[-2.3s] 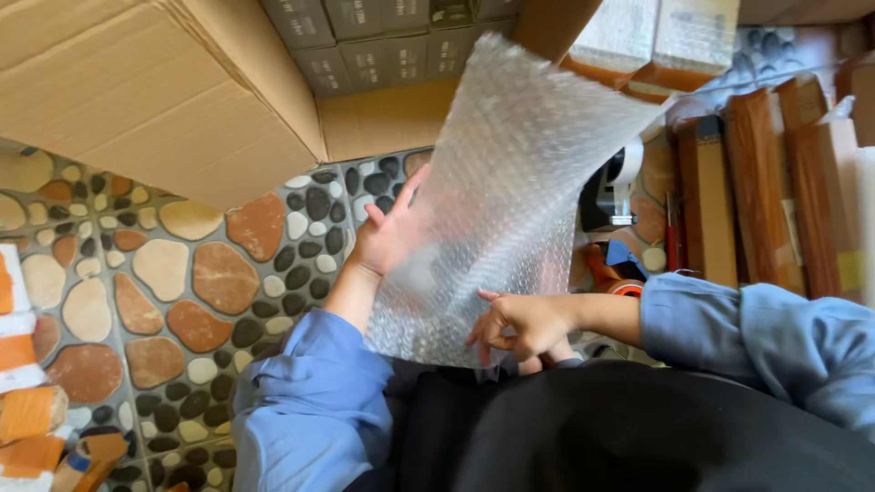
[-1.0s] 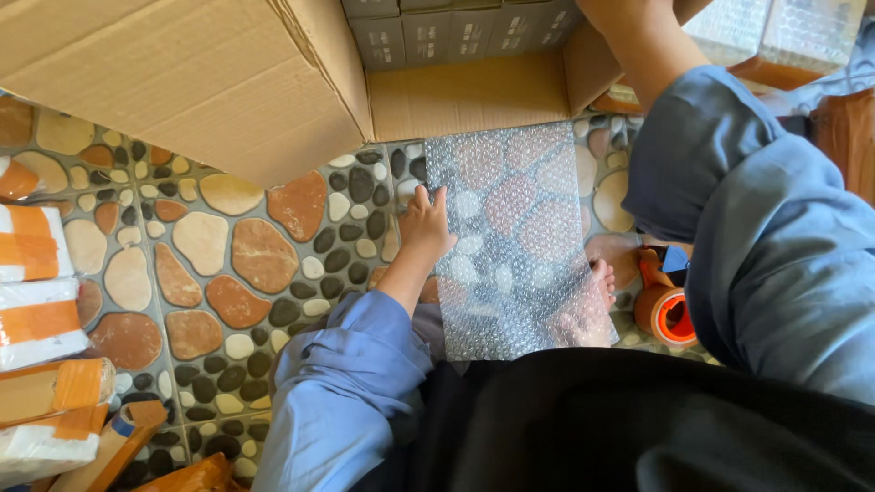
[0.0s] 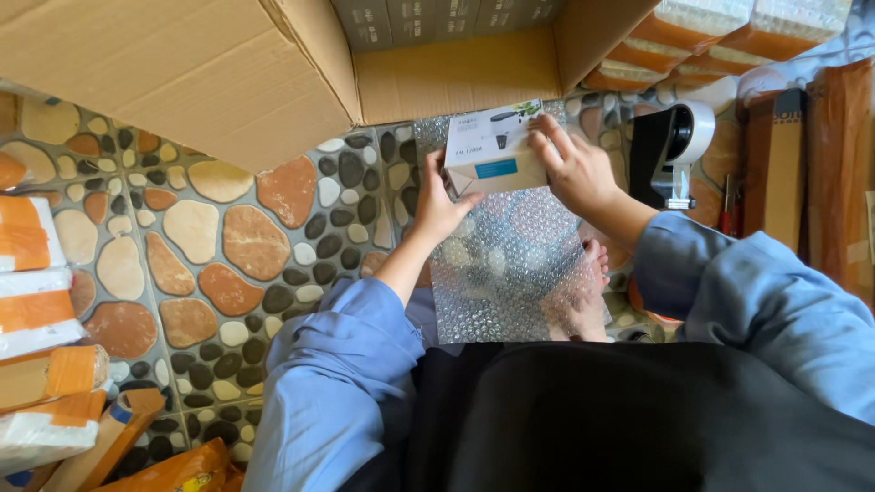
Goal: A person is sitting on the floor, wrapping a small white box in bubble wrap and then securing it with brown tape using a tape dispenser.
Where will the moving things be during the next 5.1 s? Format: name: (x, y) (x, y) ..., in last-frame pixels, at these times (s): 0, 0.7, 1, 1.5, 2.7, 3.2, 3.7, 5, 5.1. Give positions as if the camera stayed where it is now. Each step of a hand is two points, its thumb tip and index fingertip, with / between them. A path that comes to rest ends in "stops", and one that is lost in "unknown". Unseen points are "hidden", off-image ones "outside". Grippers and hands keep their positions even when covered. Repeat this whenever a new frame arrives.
bubble wrap sheet: (503, 232) (503, 232) (503, 232) (503, 232) (531, 197) (519, 212) (524, 207) (526, 214) (527, 216)
small white product box: (495, 150) (507, 163) (505, 162) (524, 204) (524, 204) (524, 204) (522, 209) (539, 230) (539, 233)
left hand: (485, 203)/(451, 159) (484, 209)/(455, 162) (484, 210)/(455, 163) (477, 229)/(451, 183) (507, 161)/(489, 170) (505, 177)/(491, 178) (502, 177)/(503, 178) (524, 200)/(515, 200) (523, 201)/(515, 200)
right hand: (554, 162)/(532, 141) (523, 199)/(542, 147) (521, 199)/(540, 148) (530, 239)/(552, 203) (541, 150)/(543, 157) (512, 180)/(511, 172) (505, 195)/(513, 183) (544, 248)/(505, 229) (545, 248)/(506, 227)

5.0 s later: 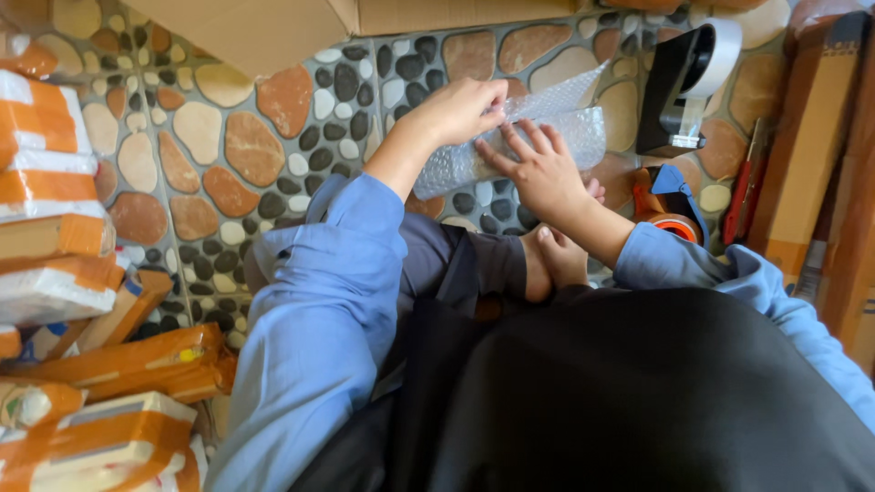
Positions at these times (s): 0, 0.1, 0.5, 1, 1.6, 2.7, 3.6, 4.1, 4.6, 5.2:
bubble wrap sheet: (509, 142) (510, 144) (517, 145) (505, 151) (507, 144) (514, 150) (505, 149) (507, 150) (531, 109) (545, 151)
small white product box: (506, 150) (506, 153) (513, 151) (504, 154) (504, 147) (511, 149) (497, 152) (497, 152) (518, 118) (537, 155)
left hand: (500, 121)/(491, 120) (500, 122)/(492, 121) (495, 149)/(512, 113) (491, 166)/(508, 153) (495, 179)/(500, 181) (515, 173)/(509, 180) (502, 186)/(487, 171) (434, 118)/(425, 113) (484, 171)/(478, 128) (544, 203)/(542, 164)
right hand: (520, 178)/(480, 153) (522, 177)/(481, 150) (499, 174)/(500, 154) (503, 173)/(506, 146) (512, 164)/(520, 163) (659, 182)/(657, 184) (511, 177)/(542, 180) (475, 218)/(471, 154) (550, 148)/(597, 80) (553, 188)/(557, 144)

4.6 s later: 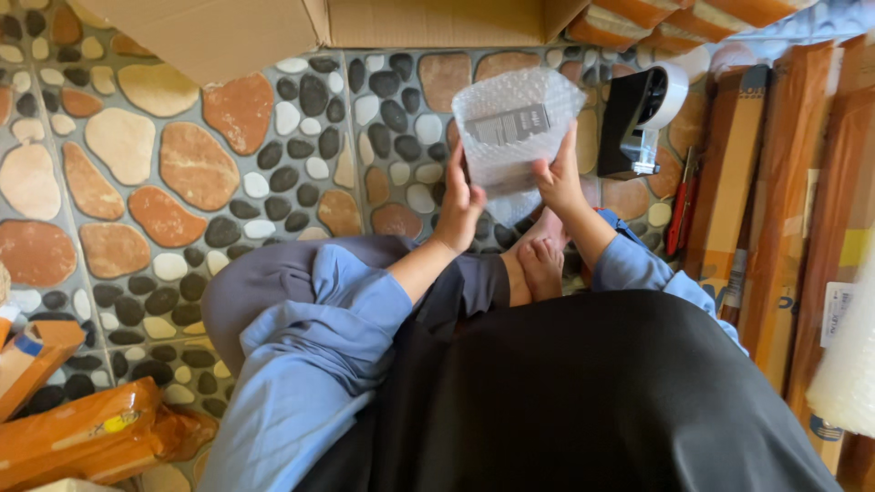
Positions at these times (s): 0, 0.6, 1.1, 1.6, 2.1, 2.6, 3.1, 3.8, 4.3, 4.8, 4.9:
bubble wrap sheet: (515, 130) (530, 171) (529, 167) (536, 176) (534, 163) (533, 166) (532, 167) (537, 172) (531, 183) (552, 179) (556, 186)
small white product box: (513, 139) (530, 175) (529, 172) (536, 178) (533, 167) (533, 169) (531, 170) (537, 173) (530, 185) (547, 186) (555, 189)
left hand: (478, 191)/(461, 147) (535, 222)/(531, 184) (531, 189)/(530, 162) (530, 184)/(537, 195) (536, 186)/(547, 180) (545, 194)/(551, 184) (547, 200)/(551, 187) (548, 206)/(541, 197) (490, 163)/(500, 163) (515, 216)/(497, 144) (512, 219)/(510, 144)
right hand: (537, 169)/(574, 106) (539, 207)/(540, 165) (548, 179)/(560, 156) (547, 180)/(553, 174) (571, 176)/(567, 172) (657, 151)/(654, 163) (620, 189)/(621, 194) (536, 204)/(568, 207) (600, 188)/(570, 193) (571, 217)/(571, 155) (599, 198)/(584, 139)

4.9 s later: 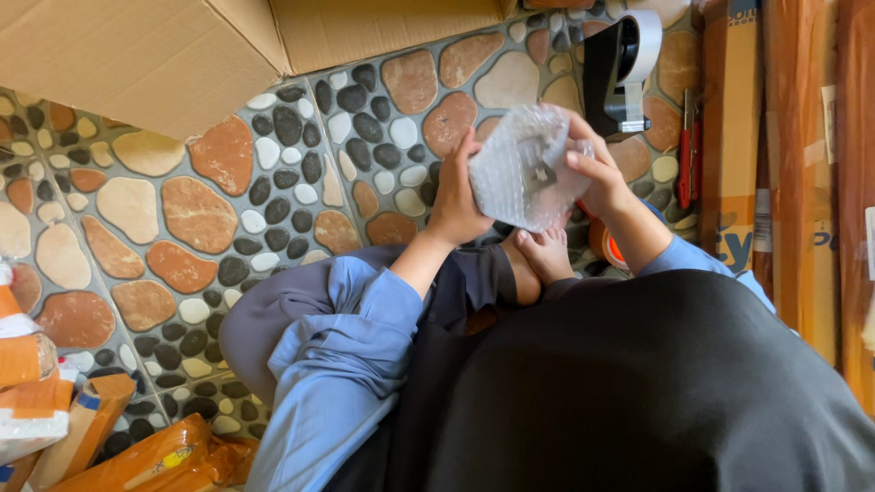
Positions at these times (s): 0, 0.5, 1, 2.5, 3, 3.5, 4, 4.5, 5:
bubble wrap sheet: (526, 167) (499, 129) (491, 124) (492, 170) (496, 169) (490, 167) (491, 167) (489, 164) (494, 159)
small white product box: (526, 169) (496, 138) (491, 137) (492, 170) (496, 169) (490, 167) (491, 167) (489, 164) (494, 159)
left hand: (492, 208)/(468, 135) (497, 190)/(436, 144) (498, 177)/(482, 142) (485, 173)/(481, 194) (506, 199)/(506, 183) (492, 186)/(503, 170) (491, 181)/(502, 169) (489, 181)/(501, 168) (497, 187)/(510, 170)
right hand: (571, 170)/(548, 112) (595, 150)/(613, 101) (520, 158)/(518, 125) (499, 202)/(511, 165) (505, 181)/(511, 177) (633, 108)/(629, 113) (642, 140)/(640, 142) (627, 162)/(628, 159) (613, 153)/(633, 172)

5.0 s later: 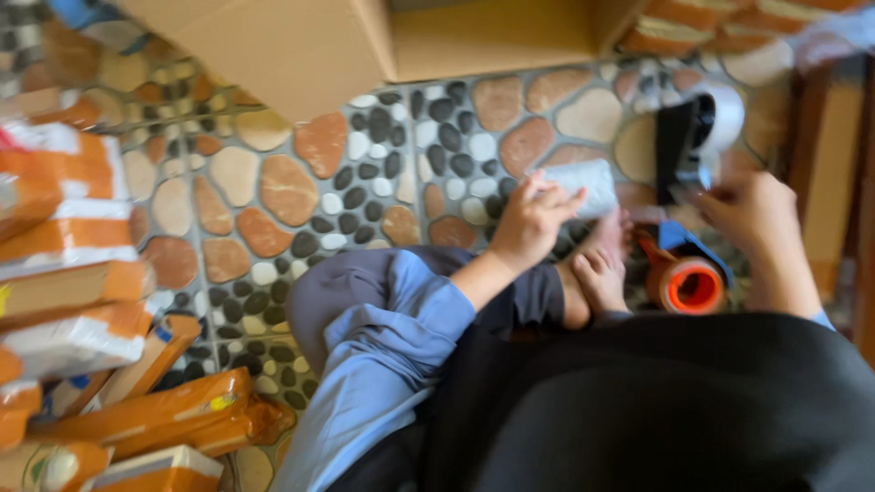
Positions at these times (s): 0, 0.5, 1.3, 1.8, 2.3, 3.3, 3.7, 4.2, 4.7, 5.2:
bubble wrap sheet: (574, 189) (573, 185) (573, 189) (579, 199) (583, 191) (503, 166) (521, 173) (496, 160) (486, 159) (498, 159)
small white product box: (574, 189) (573, 185) (573, 189) (579, 199) (583, 191) (503, 166) (521, 173) (496, 160) (486, 159) (498, 159)
orange and blue tape gun with brown tape: (685, 271) (685, 271) (685, 271) (693, 262) (641, 218) (569, 214) (576, 209) (565, 201) (561, 204) (562, 191)
left hand: (572, 216)/(588, 201) (583, 221)/(573, 221) (569, 206)/(569, 186) (560, 195)/(578, 173) (597, 208)/(609, 169) (510, 208)/(545, 150) (543, 211)/(555, 161) (523, 206)/(559, 149) (471, 180)/(481, 125) (520, 213)/(538, 155)
right hand: (694, 202)/(712, 223) (572, 202)/(602, 217) (689, 257)/(695, 224) (723, 283)/(731, 246) (641, 261)/(616, 196) (582, 257)/(569, 193) (580, 247)/(579, 171) (579, 245)/(565, 182) (578, 248)/(554, 187) (572, 240)/(555, 172)

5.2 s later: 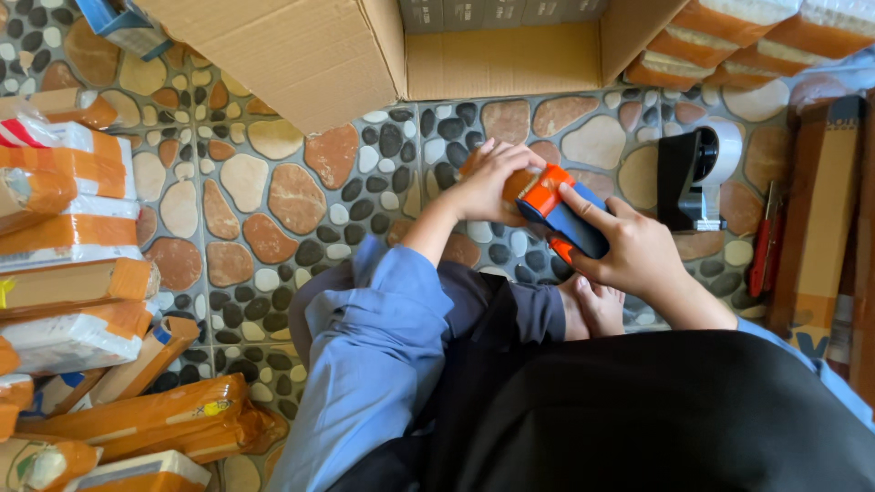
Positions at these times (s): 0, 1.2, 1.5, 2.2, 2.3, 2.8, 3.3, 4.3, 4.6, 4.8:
bubble wrap sheet: (506, 180) (510, 150) (535, 163) (600, 173) (645, 153) outside outside outside stops
small white product box: (506, 180) (510, 150) (535, 163) (600, 173) (645, 153) outside outside outside stops
orange and blue tape gun with brown tape: (567, 216) (701, 288) (692, 299) (698, 306) stops
left hand: (525, 235)/(545, 180) (465, 153)/(470, 118) (476, 158)/(494, 142) (507, 167)/(555, 164) (514, 167)/(555, 153) (516, 156)/(559, 140) (521, 160)/(562, 144) (521, 157)/(554, 144) stops
right hand: (575, 264)/(561, 197) (703, 313)/(691, 249) (709, 311)/(699, 275) (607, 215)/(627, 134) (645, 179)/(667, 136) outside outside outside outside outside

